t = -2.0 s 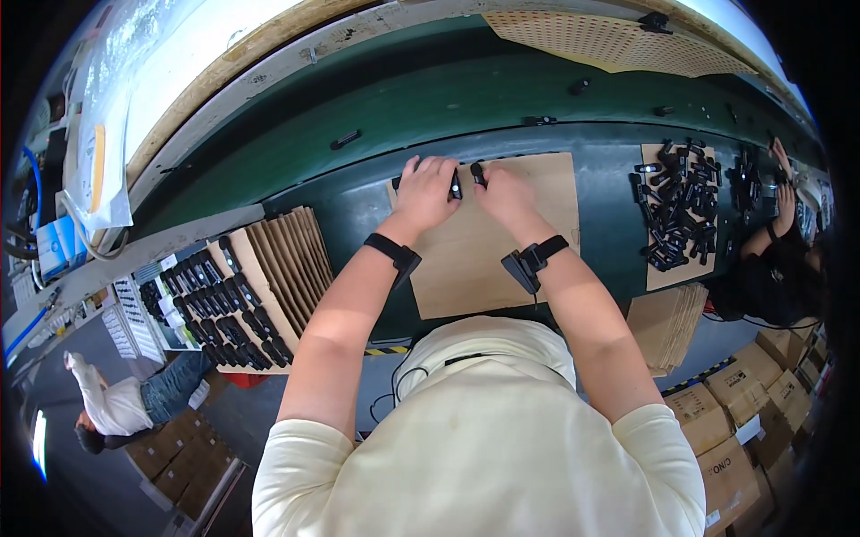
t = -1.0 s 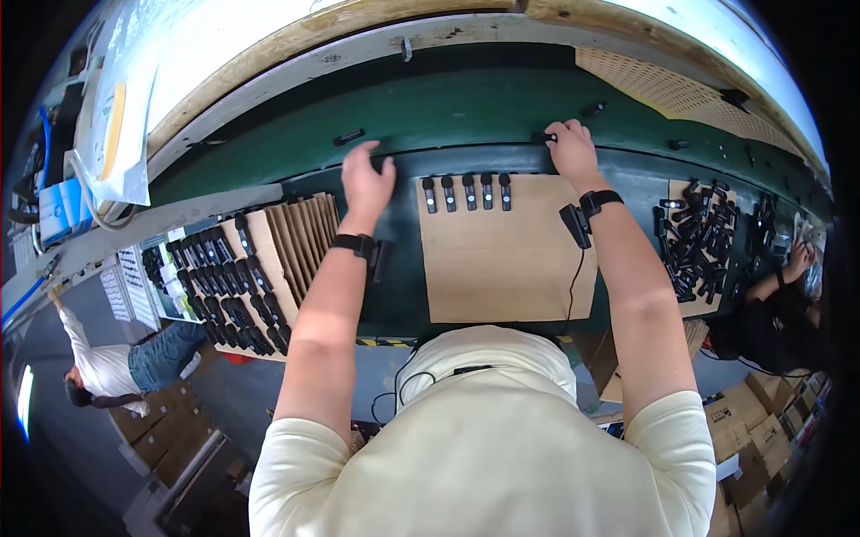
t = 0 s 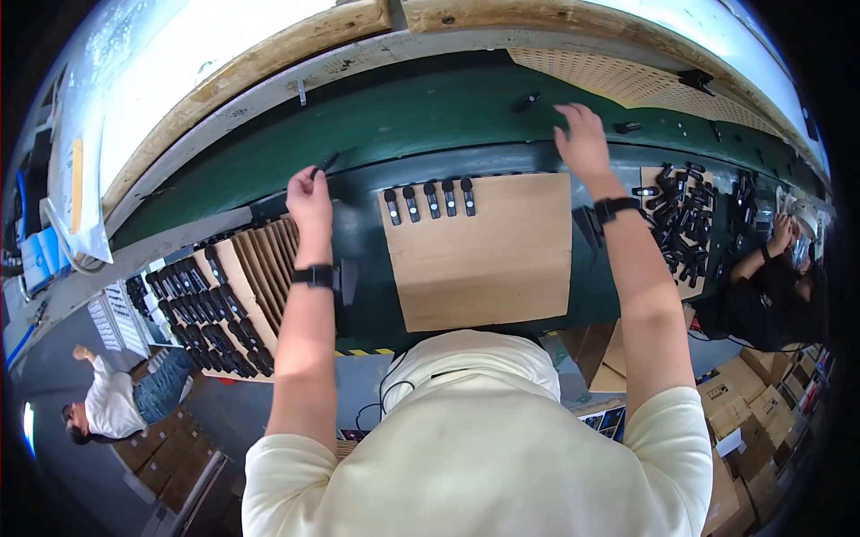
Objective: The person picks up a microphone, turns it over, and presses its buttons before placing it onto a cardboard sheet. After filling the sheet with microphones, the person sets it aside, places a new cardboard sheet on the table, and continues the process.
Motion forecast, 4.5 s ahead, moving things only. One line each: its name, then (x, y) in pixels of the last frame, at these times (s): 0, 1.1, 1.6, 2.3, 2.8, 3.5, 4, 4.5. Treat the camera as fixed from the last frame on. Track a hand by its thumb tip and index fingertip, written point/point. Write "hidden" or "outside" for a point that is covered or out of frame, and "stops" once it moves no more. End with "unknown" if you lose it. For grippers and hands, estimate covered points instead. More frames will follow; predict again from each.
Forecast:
small black microphone: (324, 165) outside outside outside outside (484, 363) (496, 192) (482, 193)
small black microphone: (527, 102) (561, 446) (547, 495) (538, 513) (536, 503) (518, 344) (503, 262) (491, 207)
left hand: (320, 172)/(314, 169) (460, 423)/(455, 419) (458, 467)/(454, 483) (468, 509)/(464, 494) (466, 475)/(464, 485) (460, 365)/(459, 350) (412, 271)/(405, 261) (424, 272)/(416, 255)
right hand: (562, 130)/(564, 108) (500, 428)/(511, 406) (497, 464)/(507, 471) (491, 492)/(499, 490) (492, 482)/(497, 486) (502, 339)/(506, 325) (491, 202)/(504, 196) (491, 216)/(501, 198)

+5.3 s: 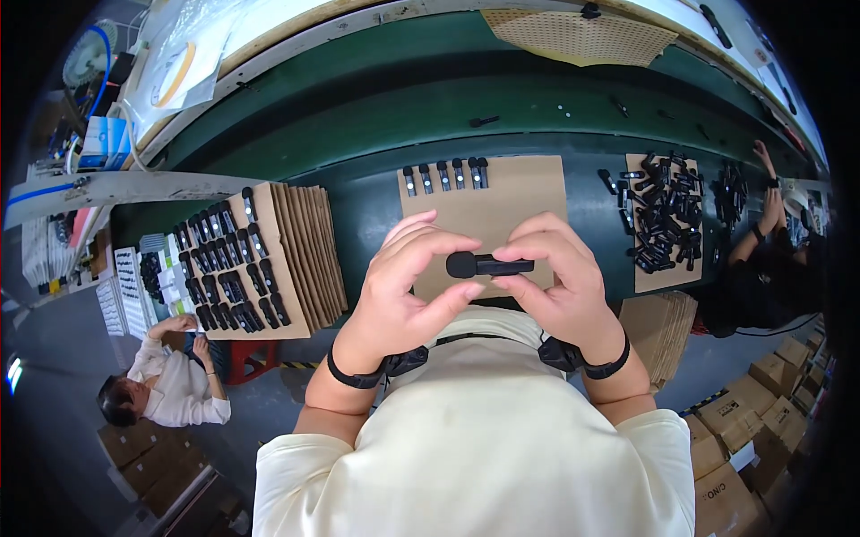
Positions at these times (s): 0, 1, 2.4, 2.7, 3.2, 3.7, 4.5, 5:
small black microphone: (489, 266) (487, 277) (502, 172) stops
small black microphone: (484, 121) (484, 121) (484, 121) (405, 95) (411, 95) (476, 224) (502, 267) (526, 169)
left hand: (473, 283)/(474, 248) (474, 293)/(472, 265) (392, 159)/(387, 153) (405, 146)/(399, 135) (412, 157)/(411, 147) (456, 243)/(461, 219) (473, 260)/(480, 237) (472, 189)/(472, 155)
right hand: (496, 282)/(500, 248) (504, 295)/(505, 267) (521, 195)/(530, 188) (547, 223)/(551, 212) (518, 210)/(518, 190) (482, 249)/(483, 214) (506, 268)/(503, 246) (524, 185)/(532, 183)

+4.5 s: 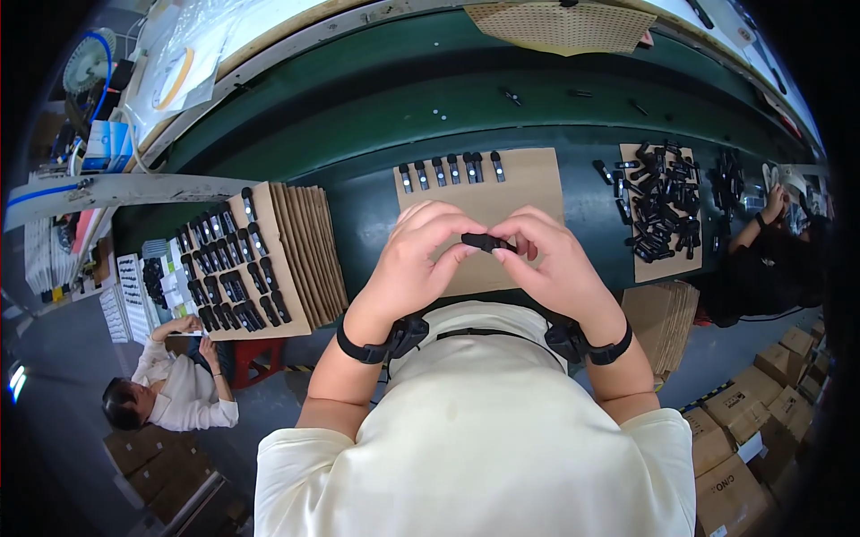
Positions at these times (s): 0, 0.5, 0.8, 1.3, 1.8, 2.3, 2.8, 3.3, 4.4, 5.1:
small black microphone: (478, 166) (478, 166) (478, 166) (478, 166) (479, 165) (481, 171) (494, 192) (470, 200) (488, 349) (487, 376)
small black microphone: (489, 243) (520, 160) (515, 156) (514, 155) (514, 158) stops
left hand: (468, 248)/(473, 225) (468, 184)/(466, 150) (478, 189)/(482, 151) (478, 191)/(484, 153) (471, 194)/(470, 150) (470, 193)/(469, 151) (481, 199)/(477, 179) (465, 218)/(467, 202) (465, 351)/(474, 325) (484, 373)/(479, 354)
right hand: (501, 255)/(498, 234) (520, 179)/(528, 177) (515, 176)/(524, 173) (520, 177)/(526, 169) (490, 184)/(483, 153) (488, 192)/(479, 149) (502, 223)/(503, 171) (491, 234)/(492, 183) (503, 355)/(518, 324) (501, 370)/(513, 351)

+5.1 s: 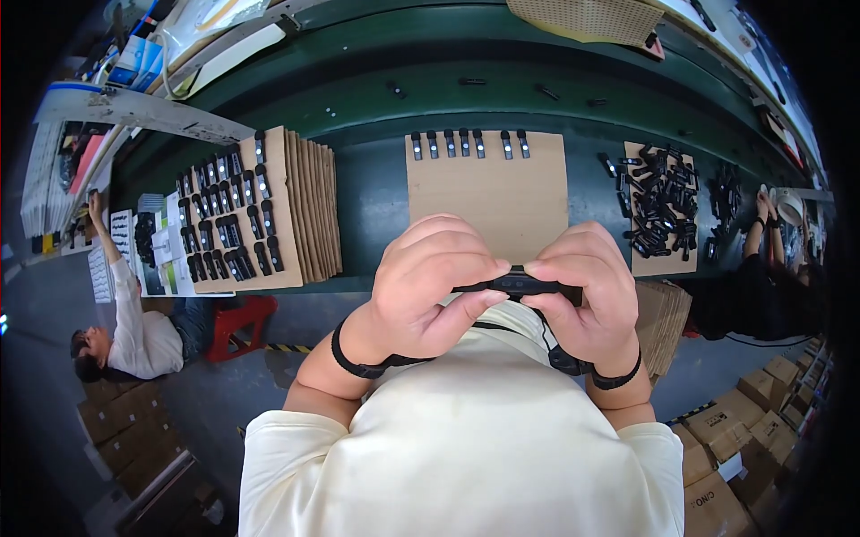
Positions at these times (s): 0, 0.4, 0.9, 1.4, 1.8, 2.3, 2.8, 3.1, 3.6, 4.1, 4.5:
small black microphone: (511, 283) (510, 271) (512, 238) (510, 190) (506, 172) (397, 105) hidden hidden hidden hidden (433, 125)
small black microphone: (396, 90) (396, 90) (396, 90) (396, 90) (396, 90) (396, 90) hidden hidden hidden hidden (486, 29)
small black microphone: (598, 102) (598, 102) (598, 102) (598, 102) (598, 102) (598, 102) (546, 107) hidden hidden hidden hidden
left hand: (499, 299)/(500, 267) (495, 292)/(490, 238) (494, 257)/(495, 218) (498, 177)/(507, 162) (496, 163)/(501, 159) (403, 98)/(405, 101) (341, 120)/(330, 119) (362, 118)/(351, 115) (356, 117)/(349, 112) (358, 114)/(355, 106) (450, 118)/(441, 110)
right hand: (516, 299)/(535, 267) (520, 292)/(538, 261) (524, 249)/(529, 216) (519, 207)/(507, 192) (510, 187)/(508, 166) (529, 132)/(534, 116) (539, 116)/(546, 107) (547, 124)/(549, 120) (528, 145)/(530, 140) (484, 132)/(486, 126) (486, 107)/(491, 100)

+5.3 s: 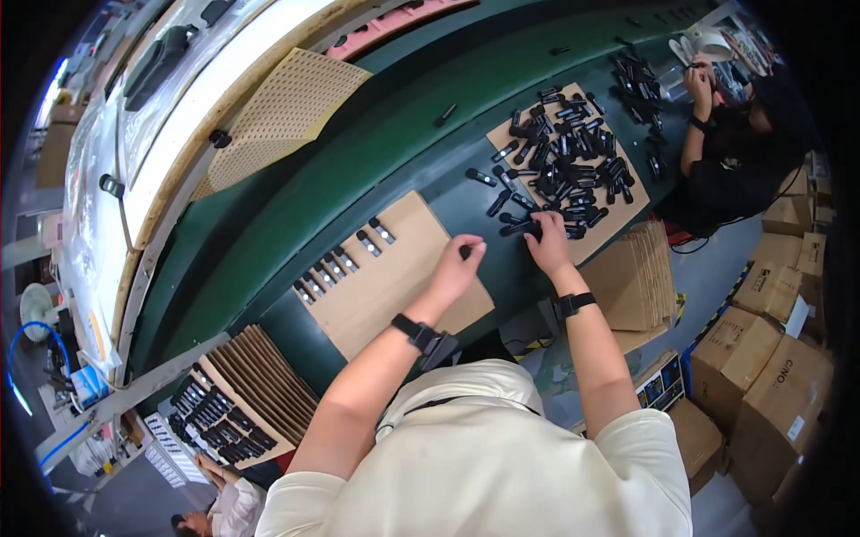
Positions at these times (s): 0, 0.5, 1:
small black microphone: (466, 251) (368, 331) (342, 436)
left hand: (482, 248)/(479, 242) (346, 316)/(390, 282) (338, 460)/(316, 425)
right hand: (530, 235)/(537, 218) (403, 334)/(388, 309) (370, 436)/(355, 422)

